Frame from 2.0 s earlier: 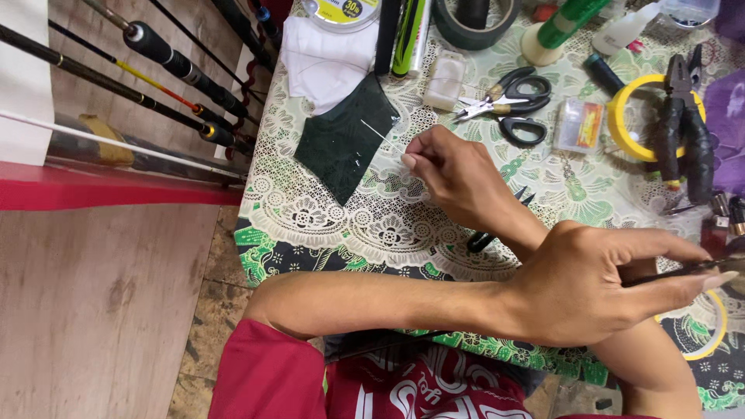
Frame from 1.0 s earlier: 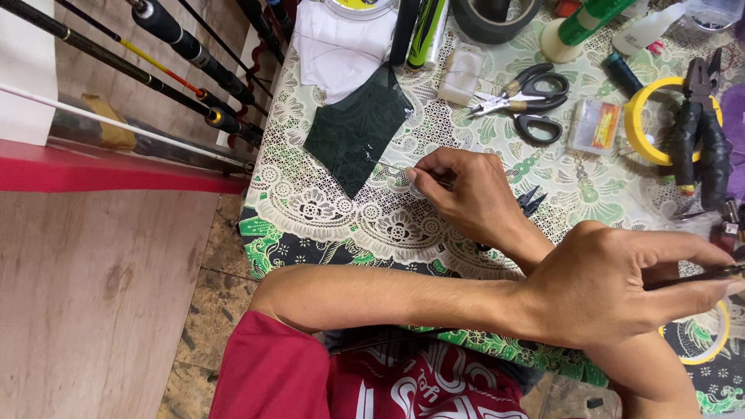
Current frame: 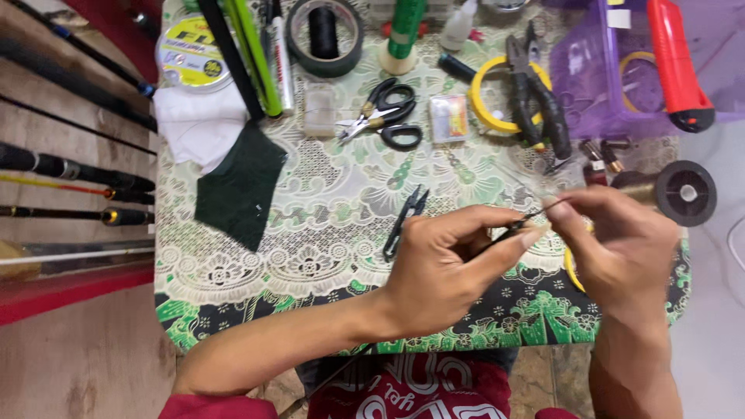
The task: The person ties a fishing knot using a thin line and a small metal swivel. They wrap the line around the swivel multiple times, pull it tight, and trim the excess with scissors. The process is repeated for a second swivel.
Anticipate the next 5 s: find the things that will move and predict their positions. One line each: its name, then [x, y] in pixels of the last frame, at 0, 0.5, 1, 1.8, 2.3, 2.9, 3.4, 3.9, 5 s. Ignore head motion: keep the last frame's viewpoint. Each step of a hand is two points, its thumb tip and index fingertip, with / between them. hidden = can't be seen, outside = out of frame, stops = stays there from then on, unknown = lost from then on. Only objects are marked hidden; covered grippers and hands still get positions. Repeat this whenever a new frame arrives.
long thin metal needle: [538, 200] [583, 269] [566, 253] [570, 256] [586, 224] [324, 211] [285, 211] [284, 210] [581, 165]
left hand: [532, 241]/[532, 227] [528, 236]/[525, 219] [526, 233]/[524, 222] [529, 235]/[524, 224] [532, 242]/[533, 225] [524, 252]/[527, 222] [521, 247]/[530, 222] [523, 246]/[532, 221] [528, 229]/[522, 209]
right hand: [553, 201]/[556, 199] [594, 275]/[608, 276] [582, 259]/[597, 261] [586, 262]/[602, 264] [615, 231]/[618, 228] [335, 209]/[344, 209] [290, 211]/[296, 212] [290, 209]/[296, 212] [608, 181]/[618, 174]

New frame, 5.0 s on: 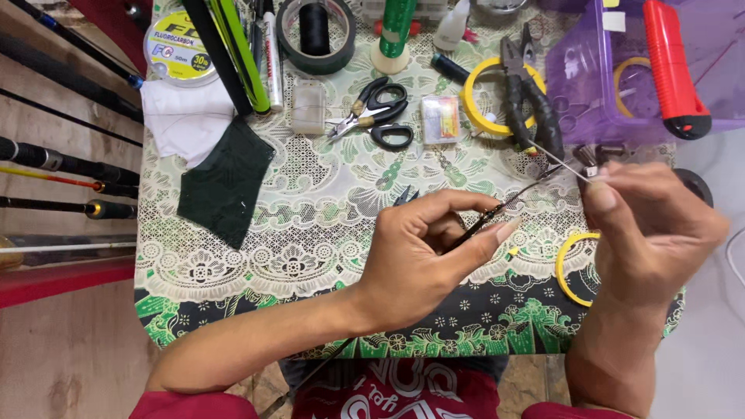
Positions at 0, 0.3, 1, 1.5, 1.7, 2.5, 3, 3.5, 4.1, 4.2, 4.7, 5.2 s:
thin black fishing rod tip section: [463, 237] [459, 243] [461, 241] [460, 242] [461, 242] [471, 256] [485, 290] [487, 317] [489, 327] [490, 327] [487, 328] [482, 316]
long thin metal needle: [568, 168] [594, 227] [568, 246] [563, 244] [564, 244] [577, 159] [456, 184] [361, 190] [381, 197] [370, 197] [277, 179] [274, 182]
left hand: [505, 233]/[501, 212] [495, 234]/[492, 177] [497, 225]/[477, 180] [498, 227]/[478, 179] [498, 227]/[479, 181] [509, 248]/[489, 186] [526, 286]/[517, 227] [524, 315]/[527, 253] [521, 329]/[529, 266] [523, 329]/[531, 270] [514, 330]/[527, 269] [513, 318]/[524, 259]
right hand: [595, 186]/[605, 178] [619, 248]/[628, 235] [577, 252]/[591, 246] [570, 248]/[583, 245] [569, 248]/[584, 245] [584, 173]/[587, 181] [459, 189]/[464, 200] [363, 199]/[374, 199] [378, 185]/[385, 194] [375, 191]/[377, 196] [300, 191]/[296, 199] [291, 185]/[304, 194]

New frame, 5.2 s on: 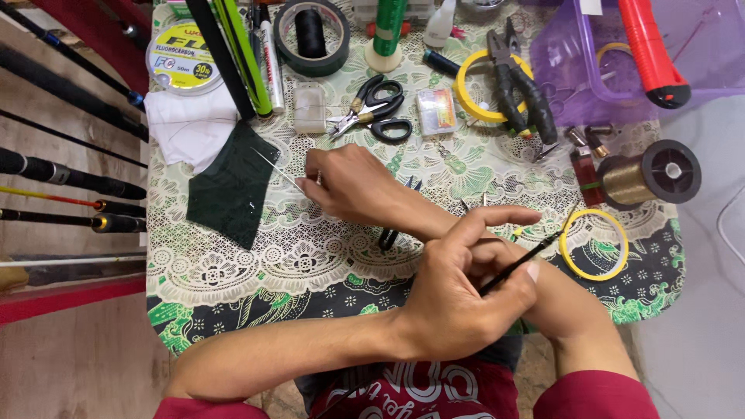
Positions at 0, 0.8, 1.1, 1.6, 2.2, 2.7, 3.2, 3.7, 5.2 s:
thin black fishing rod tip section: [503, 275] [509, 218] [504, 216] [502, 208] [501, 208] [501, 210] [498, 212] [500, 212] [504, 210]
metal nail clipper: [475, 205] hidden hidden [540, 202] [536, 187] [535, 231] [589, 259] [584, 295] [567, 221]
left hand: [533, 271]/[537, 217] [544, 224]/[543, 213] [538, 225]/[531, 204] [533, 216]/[526, 186] [533, 214]/[525, 183] [532, 215]/[524, 185] [535, 213]/[507, 166] [534, 215]/[516, 171] [536, 224]/[522, 238]
right hand: [301, 179]/[313, 187] [488, 233]/[493, 216] [492, 203]/[505, 212] [548, 177]/[543, 194] [542, 202]/[564, 100] [540, 251]/[525, 136] [602, 276]/[574, 158] [595, 301]/[598, 271] [556, 251]/[626, 222]

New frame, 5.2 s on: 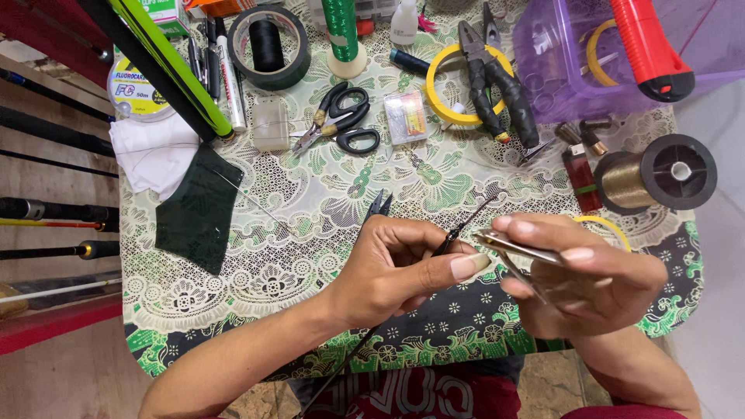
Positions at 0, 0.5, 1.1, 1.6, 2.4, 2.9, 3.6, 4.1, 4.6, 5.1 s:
thin black fishing rod tip section: [441, 248] [442, 252] [443, 254] [444, 255] [440, 252] [437, 253] [432, 270] [455, 251] [459, 249] [471, 249]
metal nail clipper: [518, 256] [508, 265] [505, 268] [502, 269] [499, 264] [552, 231] [538, 203] [538, 209] [542, 228] [538, 266]
left hand: [472, 266]/[463, 279] [471, 272]/[459, 285] [472, 275]/[442, 297] [475, 276]/[444, 295] [475, 268]/[454, 284] [480, 259]/[458, 286] [475, 267]/[435, 231] [467, 262]/[458, 249] [448, 258]/[451, 251] [453, 270]/[461, 265]
right hand: [509, 289]/[580, 263] [502, 296]/[570, 273] [497, 298]/[570, 276] [498, 295]/[556, 282] [500, 288]/[556, 276] [562, 255]/[617, 208] [546, 211]/[548, 208] [543, 216]/[547, 210] [558, 253]/[542, 237] [534, 297]/[597, 274]

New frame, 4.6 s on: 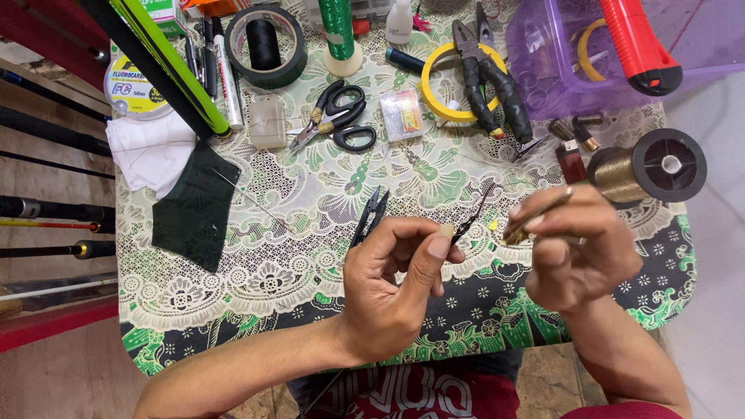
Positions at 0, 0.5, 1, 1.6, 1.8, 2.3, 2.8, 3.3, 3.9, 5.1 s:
thin black fishing rod tip section: [455, 236] [466, 237] [466, 238] [466, 237] [465, 237] [466, 237] [466, 237] [434, 272] [433, 276] [441, 321]
long thin metal needle: [248, 197] [248, 197] [248, 197] [248, 197] [248, 197] [248, 197] [248, 197] [248, 197] [248, 197] [224, 205]
metal nail clipper: [536, 216] [532, 253] [512, 276] [503, 276] [502, 276] [501, 277] [501, 276] [558, 255] hidden [435, 224]
left hand: [444, 245]/[447, 239] [449, 256]/[457, 252] [453, 260]/[460, 253] [452, 260]/[460, 253] [455, 258]/[460, 251] [455, 260]/[460, 253] [455, 258]/[460, 251] [474, 272]/[481, 259] [464, 264]/[445, 254] [471, 314]/[474, 291]
right hand: [551, 239]/[536, 226] [529, 283]/[590, 258] [493, 295]/[562, 280] [485, 295]/[547, 283] [486, 293]/[534, 278] [484, 288]/[509, 266] [485, 285]/[506, 257] [538, 281]/[613, 262] [440, 242]/[442, 225] [246, 208]/[266, 202]

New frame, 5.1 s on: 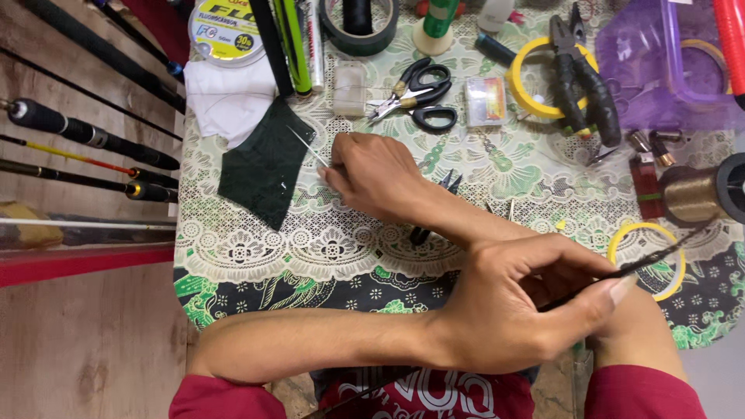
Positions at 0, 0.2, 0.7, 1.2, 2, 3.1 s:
thin black fishing rod tip section: [573, 296] [573, 297] [579, 307] [573, 303] [573, 302] [627, 259]
long thin metal needle: [319, 158] [310, 158] [292, 166] [291, 196] [294, 193] outside
left hand: [617, 290]/[616, 269] [618, 295]/[621, 275] [621, 302]/[627, 288] [619, 296]/[618, 288] [620, 296]/[619, 291] [637, 276]/[629, 265]
right hand: [325, 168]/[343, 166] [329, 165]/[341, 174] [329, 177]/[333, 180] [328, 194]/[335, 196] [326, 191]/[333, 193] outside

